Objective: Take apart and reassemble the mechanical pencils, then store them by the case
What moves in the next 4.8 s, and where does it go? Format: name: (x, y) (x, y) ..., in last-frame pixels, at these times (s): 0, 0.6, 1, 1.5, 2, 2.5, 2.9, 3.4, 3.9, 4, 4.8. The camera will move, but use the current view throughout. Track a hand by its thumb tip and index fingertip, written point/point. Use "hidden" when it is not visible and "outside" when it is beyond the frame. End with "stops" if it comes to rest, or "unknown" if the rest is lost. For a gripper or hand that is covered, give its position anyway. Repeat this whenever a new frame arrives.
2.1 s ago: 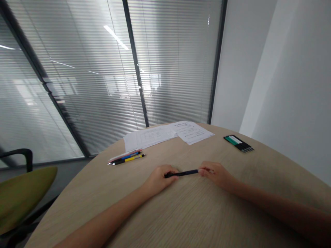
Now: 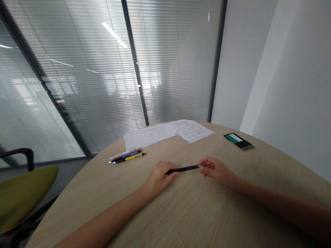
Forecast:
black mechanical pencil: (185, 169) (185, 168) (185, 171) (187, 173) (185, 172) (187, 164) (187, 164) (186, 162) (186, 163) (186, 163) (188, 164)
left hand: (178, 173)/(179, 171) (177, 172)/(179, 170) (179, 175)/(180, 173) (180, 178)/(181, 174) (179, 174)/(178, 168) (173, 163)/(174, 172) (175, 166)/(175, 170) (174, 164)/(174, 168) (172, 164)/(172, 172) (173, 166)/(174, 169) (173, 170)/(175, 168)
right hand: (199, 169)/(199, 168) (199, 168)/(197, 162) (200, 167)/(204, 174) (200, 166)/(206, 176) (202, 163)/(208, 173) (205, 159)/(209, 169) (205, 158)/(210, 168) (204, 161)/(208, 170) (204, 163)/(206, 168) (204, 163)/(206, 168) (206, 156)/(203, 170)

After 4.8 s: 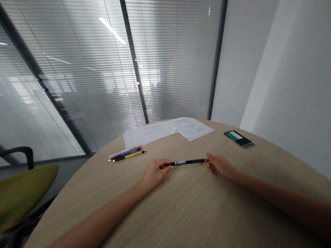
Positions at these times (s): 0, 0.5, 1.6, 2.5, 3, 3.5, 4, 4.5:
right hand: (206, 153)/(203, 167) (202, 158)/(201, 157) (205, 155)/(204, 164) (204, 156)/(204, 166) (203, 159)/(204, 165) (203, 161)/(201, 158) (205, 159)/(208, 165) (205, 157)/(210, 167)

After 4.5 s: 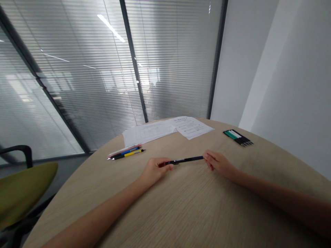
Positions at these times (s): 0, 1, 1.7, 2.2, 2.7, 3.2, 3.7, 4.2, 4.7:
black mechanical pencil: (187, 160) (189, 173) (220, 145) (227, 146) (225, 148) (224, 152) (222, 151) (222, 152) (223, 155)
left hand: (173, 166)/(174, 165) (187, 174)/(186, 178) (184, 177)/(181, 162) (185, 178)/(182, 162) (185, 177)/(183, 163) (185, 176)/(183, 165) (184, 175)/(183, 166) stops
right hand: (204, 155)/(209, 165) (199, 175)/(188, 172) (215, 135)/(220, 152) (226, 122)/(235, 140) (223, 123)/(224, 141) (220, 129)/(225, 144) (220, 128)/(224, 147) (220, 129)/(222, 146) (219, 131)/(221, 145)

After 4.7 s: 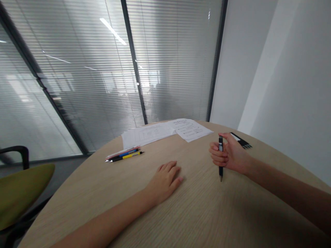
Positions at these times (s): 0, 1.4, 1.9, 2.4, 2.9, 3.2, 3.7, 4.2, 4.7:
black mechanical pencil: (221, 158) (220, 158) (219, 159) (218, 150) (225, 143) (225, 143) (228, 146) (230, 142) (230, 142)
right hand: (217, 135)/(219, 149) (215, 137)/(213, 150) (211, 138)/(210, 154) (214, 147)/(209, 145) (227, 145)/(223, 144) (227, 145)/(226, 144) (239, 154)/(244, 156) (237, 148)/(242, 154) (236, 147)/(238, 149)

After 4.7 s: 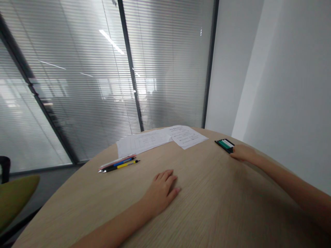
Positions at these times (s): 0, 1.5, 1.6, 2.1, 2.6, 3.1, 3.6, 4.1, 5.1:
white mechanical pencil: (116, 161) (116, 161) (116, 161) (119, 160) (122, 160) (124, 160) (122, 148) (123, 150) (136, 162)
left hand: (178, 189)/(177, 180) (170, 180)/(170, 182) (161, 173)/(163, 174) (127, 157)/(128, 159) (123, 160)/(121, 158) (122, 161)/(124, 160) (123, 151)/(126, 148) (124, 138)/(124, 147) (127, 138)/(128, 155)
right hand: (231, 153)/(233, 156) (196, 181)/(190, 168) stops

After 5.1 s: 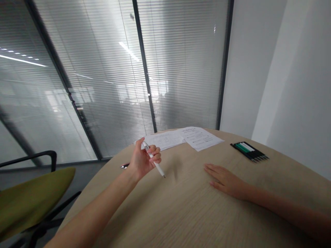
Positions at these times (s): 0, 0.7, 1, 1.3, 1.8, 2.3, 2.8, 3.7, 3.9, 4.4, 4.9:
white mechanical pencil: (154, 160) (167, 156) (167, 154) (168, 157) (171, 159) (177, 162) (192, 172) (197, 168) (199, 169) stops
left hand: (145, 137)/(146, 153) (156, 134)/(161, 151) (155, 133)/(161, 150) (158, 136)/(161, 151) (161, 137)/(163, 152) (161, 142)/(170, 159) (181, 157)/(186, 164) (191, 173)/(190, 173) (191, 174)/(191, 175) (189, 167)/(188, 172) (191, 169)/(189, 171)
right hand: (210, 183)/(204, 169) (210, 183)/(204, 170) (211, 183)/(205, 169) (210, 183)/(204, 169) (211, 183)/(204, 169) (210, 183)/(202, 175) (204, 188)/(209, 194) (213, 165)/(216, 175) (214, 164)/(218, 175) (213, 168)/(217, 176) (214, 165)/(219, 178)

